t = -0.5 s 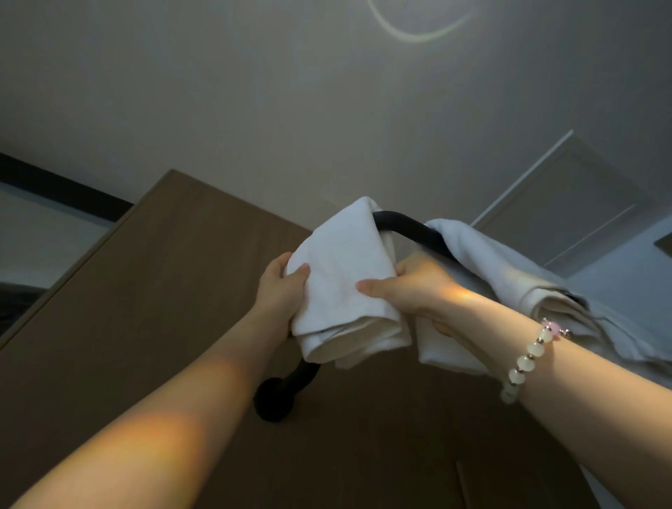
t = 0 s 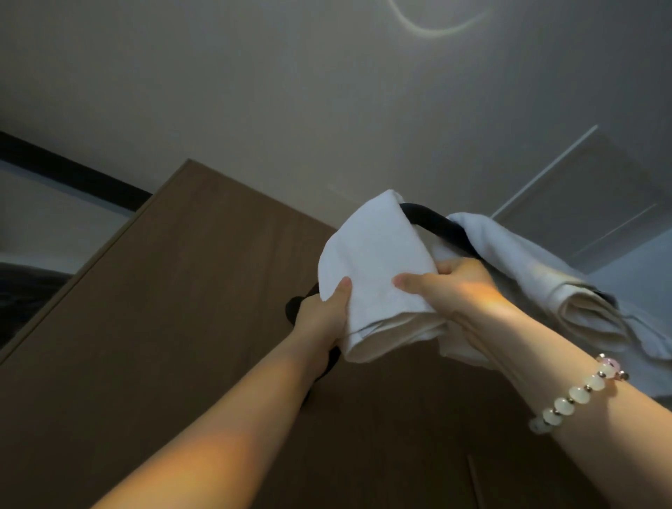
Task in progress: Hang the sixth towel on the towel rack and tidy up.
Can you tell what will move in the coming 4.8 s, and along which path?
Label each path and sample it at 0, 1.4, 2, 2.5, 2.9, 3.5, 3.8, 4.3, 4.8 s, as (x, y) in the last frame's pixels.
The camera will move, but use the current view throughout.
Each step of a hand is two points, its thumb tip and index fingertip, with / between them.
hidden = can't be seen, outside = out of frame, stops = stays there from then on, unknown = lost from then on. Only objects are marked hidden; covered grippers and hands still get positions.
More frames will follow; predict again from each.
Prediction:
folded white towel: (378, 275) (350, 274) (352, 278) (337, 266) stops
folded white towel: (530, 275) (530, 275) (530, 275) (530, 275) (530, 275) (530, 275) (530, 275) (530, 275) (484, 284)
folded white towel: hidden (627, 338) (627, 338) (627, 338) (627, 338) (627, 338) (627, 338) (627, 338) (565, 335)
left hand: (351, 278)/(348, 294) (329, 318)/(356, 318) (333, 322)/(349, 323) (372, 380)/(439, 413) (517, 404)/(517, 433) outside outside (556, 228)/(526, 200) (538, 274)/(509, 231)
right hand: (388, 276)/(409, 278) (338, 280)/(371, 273) (359, 282)/(379, 279) (415, 301)/(462, 269) (615, 378)/(605, 368) outside outside (652, 274)/(629, 261) (564, 282)/(551, 262)

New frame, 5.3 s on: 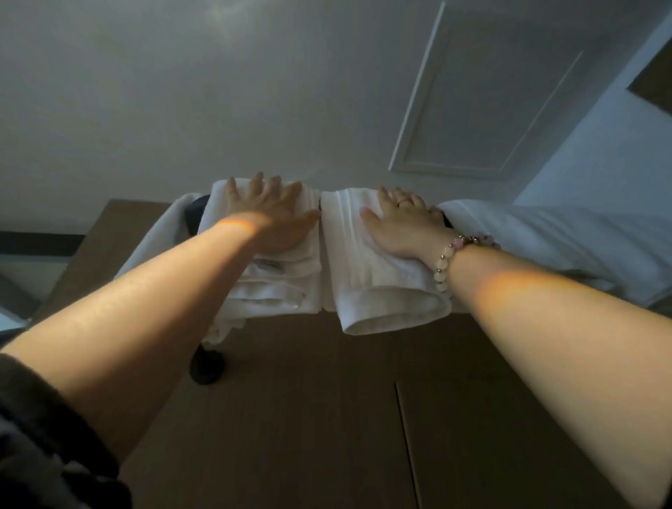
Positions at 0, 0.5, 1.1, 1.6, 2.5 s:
folded white towel: (268, 244) (244, 206) (244, 206) (244, 206) hidden
folded white towel: (383, 260) (373, 239) stops
folded white towel: (504, 231) (504, 231) (487, 268) (476, 262) (459, 247)
folded white towel: (593, 247) (593, 247) (591, 264) (577, 267) (575, 272)
folded white towel: outside outside outside outside (657, 268)
left hand: (316, 208)/(297, 176) (492, 214)/(479, 181) (518, 247)/(501, 207) (539, 221)/(509, 191) (571, 248)/(552, 209)
right hand: (365, 207)/(380, 184) (573, 214)/(572, 198) (567, 221)/(560, 201) (562, 214)/(557, 192) (615, 237)/(613, 220)

